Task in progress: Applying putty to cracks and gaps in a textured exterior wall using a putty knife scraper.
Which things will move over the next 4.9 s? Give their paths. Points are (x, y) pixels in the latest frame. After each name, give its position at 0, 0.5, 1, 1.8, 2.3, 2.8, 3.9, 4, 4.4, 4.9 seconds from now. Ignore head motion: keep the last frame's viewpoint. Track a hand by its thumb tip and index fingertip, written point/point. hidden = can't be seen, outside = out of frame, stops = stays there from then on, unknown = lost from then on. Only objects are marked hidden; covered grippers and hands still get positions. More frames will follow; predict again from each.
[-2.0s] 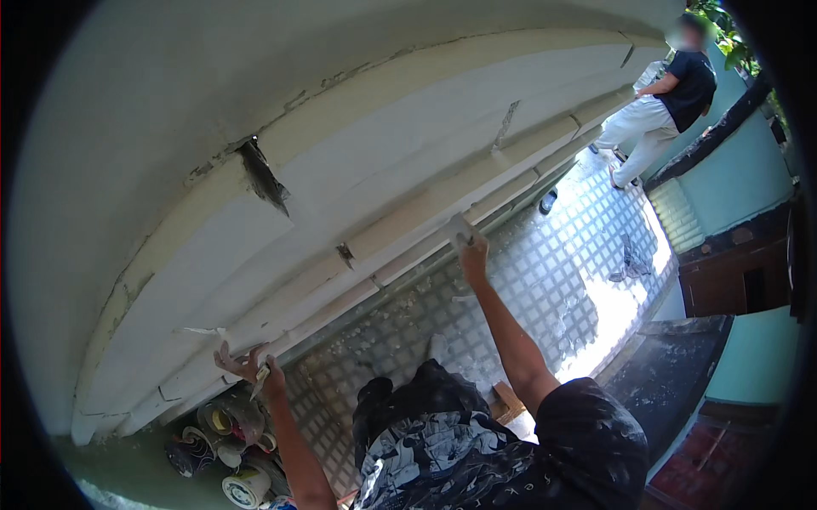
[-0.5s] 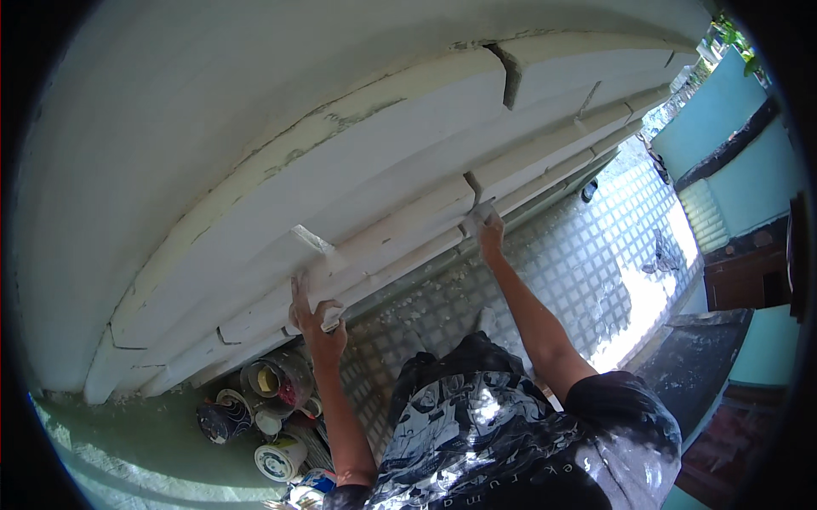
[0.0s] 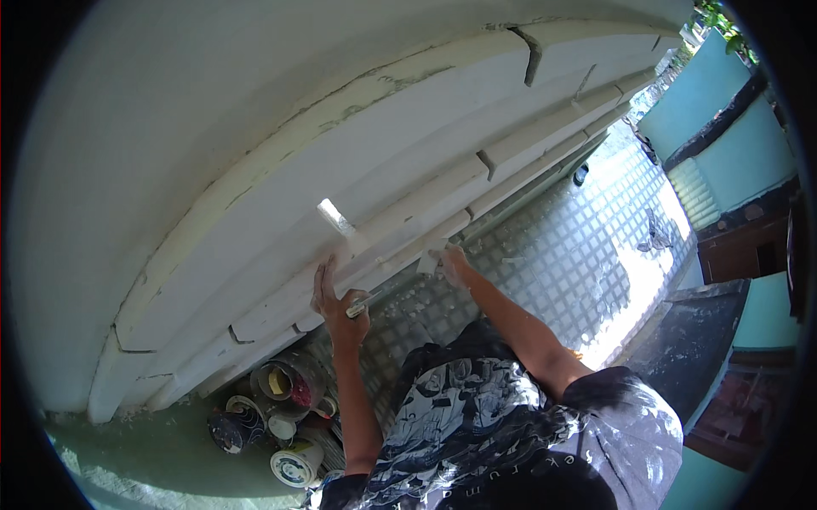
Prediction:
sandpaper sheet: (433, 259) (407, 255) (422, 247) (444, 227) (473, 209) (506, 183) (541, 159) (529, 169) (539, 161) (541, 164)
putty knife: (361, 305) (365, 304) (367, 305) (360, 303) (363, 298) (434, 254) (430, 247) (429, 249) (435, 247) (449, 240)
left hand: (359, 302)/(363, 301) (363, 304)/(366, 303) (364, 304)/(368, 304) (361, 299)/(362, 303) (361, 296)/(344, 268) (434, 239)/(438, 229) (431, 246)/(433, 224) (428, 246)/(429, 225) (430, 247)/(436, 222) (445, 241)/(453, 216)
right hand: (426, 253)/(424, 247) (406, 253)/(406, 246) (423, 245)/(424, 237) (452, 226)/(453, 216) (482, 210)/(479, 200) (511, 184)/(507, 176) (535, 158)/(541, 154) (527, 173)/(534, 169) (534, 162)/(540, 160) (536, 164)/(541, 153)

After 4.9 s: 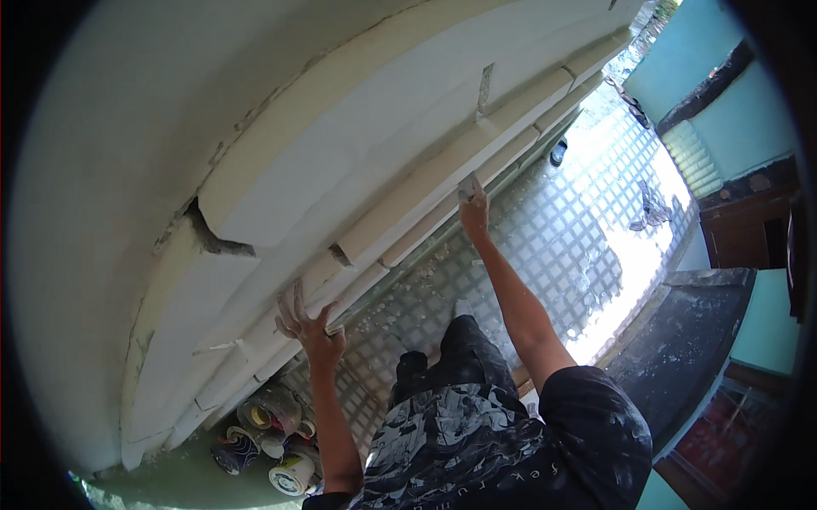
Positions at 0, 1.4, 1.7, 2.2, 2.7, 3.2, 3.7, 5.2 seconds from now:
sandpaper sheet: (468, 189) (343, 299) (314, 330) (327, 317) (362, 290) (351, 338) (431, 250) (476, 180)
putty knife: (334, 328) (286, 409) (270, 392) (272, 381) (273, 383) (264, 388) (309, 375) (291, 296)
left hand: (333, 327)/(335, 302) (280, 402)/(276, 395) (261, 387)/(258, 379) (268, 379)/(265, 370) (269, 383)/(264, 370) (259, 379)/(260, 372) (300, 363)/(303, 350) (323, 300)/(325, 289)
right hand: (461, 191)/(467, 175) (335, 308)/(336, 295) (338, 348)/(309, 334) (343, 335)/(321, 327) (366, 312)/(356, 297) (353, 345)/(349, 332) (423, 257)/(425, 249) (471, 186)/(471, 175)

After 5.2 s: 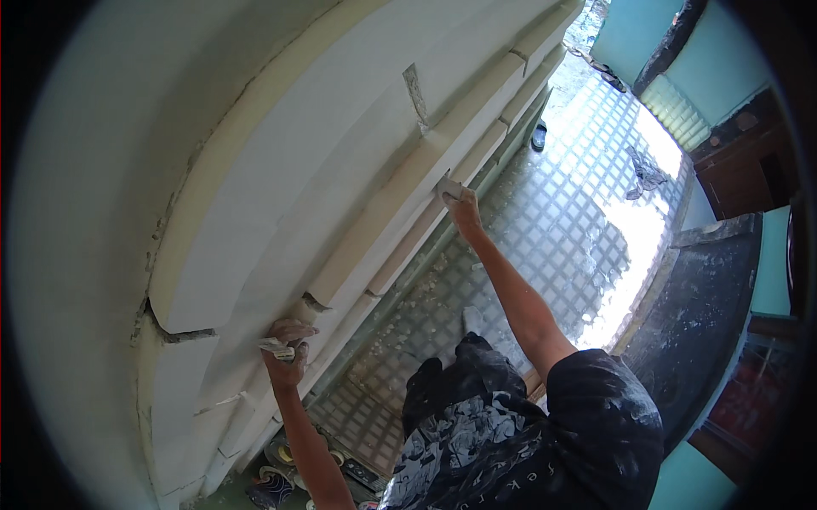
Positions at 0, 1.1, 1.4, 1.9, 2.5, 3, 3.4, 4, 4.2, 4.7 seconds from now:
sandpaper sheet: (449, 190) (420, 281) (442, 326) (354, 306) (315, 365) (318, 356) (323, 358) (358, 331) (406, 339) (508, 337)
putty knife: (277, 348) (299, 329) (295, 393) (291, 409) (292, 405) (295, 404) (287, 409) (276, 409) (280, 419) (402, 389)
left hand: (309, 347)/(307, 336) (312, 344)/(312, 327) (303, 380)/(298, 374) (280, 407)/(257, 398) (278, 399)/(263, 391) (281, 400)/(264, 391) (275, 403)/(259, 396) (272, 402)/(254, 398) (278, 408)/(262, 403) (397, 387)/(406, 379)
right hand: (446, 197)/(444, 185) (424, 288)/(419, 279) (443, 334)/(438, 324) (344, 313)/(347, 302) (330, 371)/(306, 362) (336, 373)/(322, 366) (338, 372)/(320, 365) (367, 347)/(349, 338) (413, 351)/(406, 341) (506, 348)/(510, 342)

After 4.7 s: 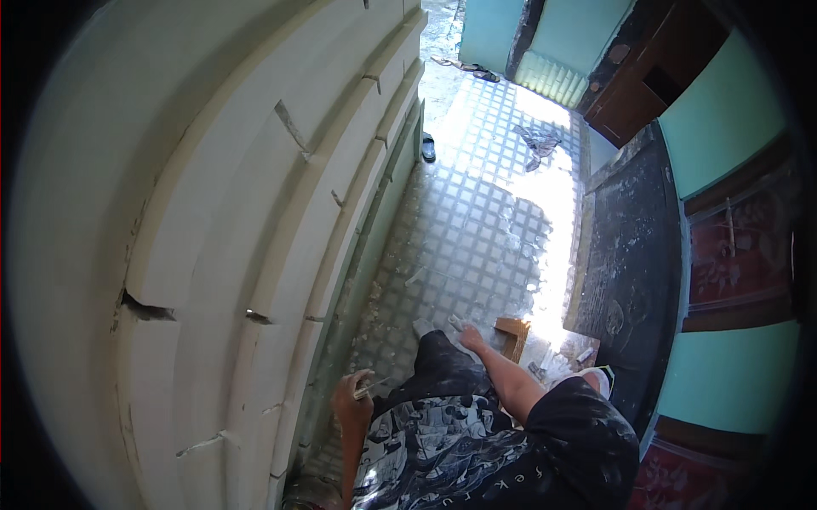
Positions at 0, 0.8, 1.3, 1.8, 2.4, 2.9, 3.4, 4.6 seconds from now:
sandpaper sheet: (456, 324) (454, 259) (425, 224) (415, 237) (317, 379) (284, 406) (283, 439) (267, 479)
putty knife: (365, 386) (386, 279) (383, 233) (399, 320) (423, 443) (432, 496) outside outside
left hand: (360, 386)/(364, 375) (382, 273)/(384, 263) (385, 225)/(382, 216) (405, 314)/(394, 310) (411, 428)/(399, 431) (425, 485)/(422, 486) (391, 500)/(388, 502) outside
right hand: (458, 334)/(461, 329) (458, 267)/(456, 261) (435, 229)/(426, 223) (415, 246)/(410, 241) (335, 374)/(321, 394) (305, 402)/(292, 407) (295, 436)/(282, 444) (282, 478)/(269, 486)

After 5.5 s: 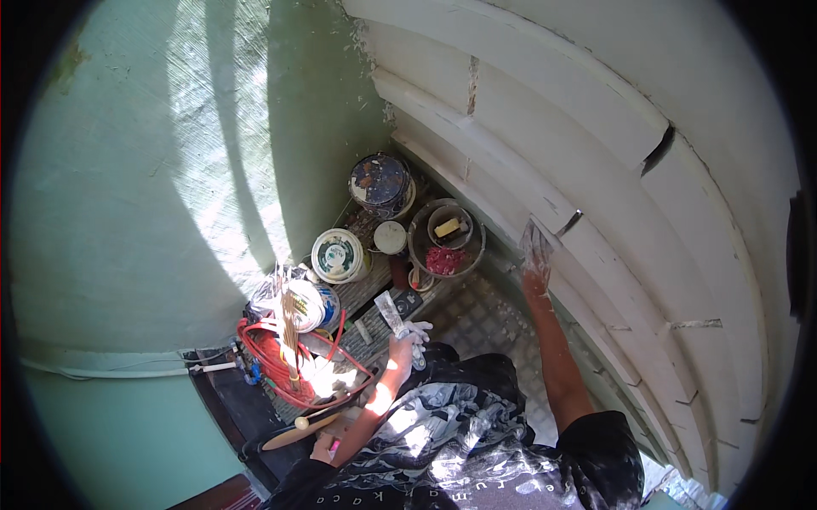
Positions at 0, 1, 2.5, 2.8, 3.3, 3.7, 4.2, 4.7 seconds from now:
sandpaper sheet: (536, 238) (503, 210) (483, 184) (470, 195) (452, 178) (442, 169) (412, 145) (410, 146)
putty knife: (398, 326) (386, 327) (360, 342) (354, 345) (348, 365) (358, 380) stops
left hand: (418, 341)/(421, 338) (406, 340)/(409, 335) (380, 344)/(380, 341) (375, 346)/(375, 343) (365, 363)/(368, 360) (374, 375)/(376, 365) (382, 372)/(379, 363) (381, 375)/(379, 364)
right hand: (525, 258)/(528, 236) (499, 231)/(495, 213) (482, 203)/(479, 193) (469, 214)/(466, 205) (449, 194)/(444, 177) (445, 184)/(438, 170) (415, 166)/(412, 155) (412, 163)/(410, 160)

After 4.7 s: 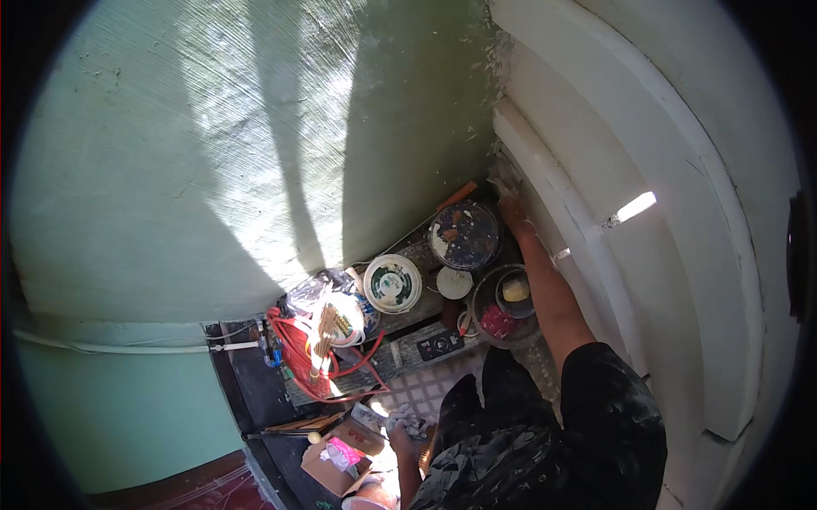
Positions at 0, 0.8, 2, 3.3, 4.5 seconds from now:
sandpaper sheet: (503, 178) (545, 369) (639, 502) (596, 472) (547, 461)
putty knife: (382, 425) (434, 385) (588, 477) (609, 483) (640, 450)
left hand: (404, 421)/(405, 409) (455, 388)/(465, 379) (589, 474)/(622, 467) (616, 475)/(641, 470) (629, 454)/(632, 464)
right hand: (500, 200)/(498, 194) (543, 372)/(546, 363) (619, 509)/(639, 499) (599, 473)/(602, 468) (550, 460)/(549, 455)

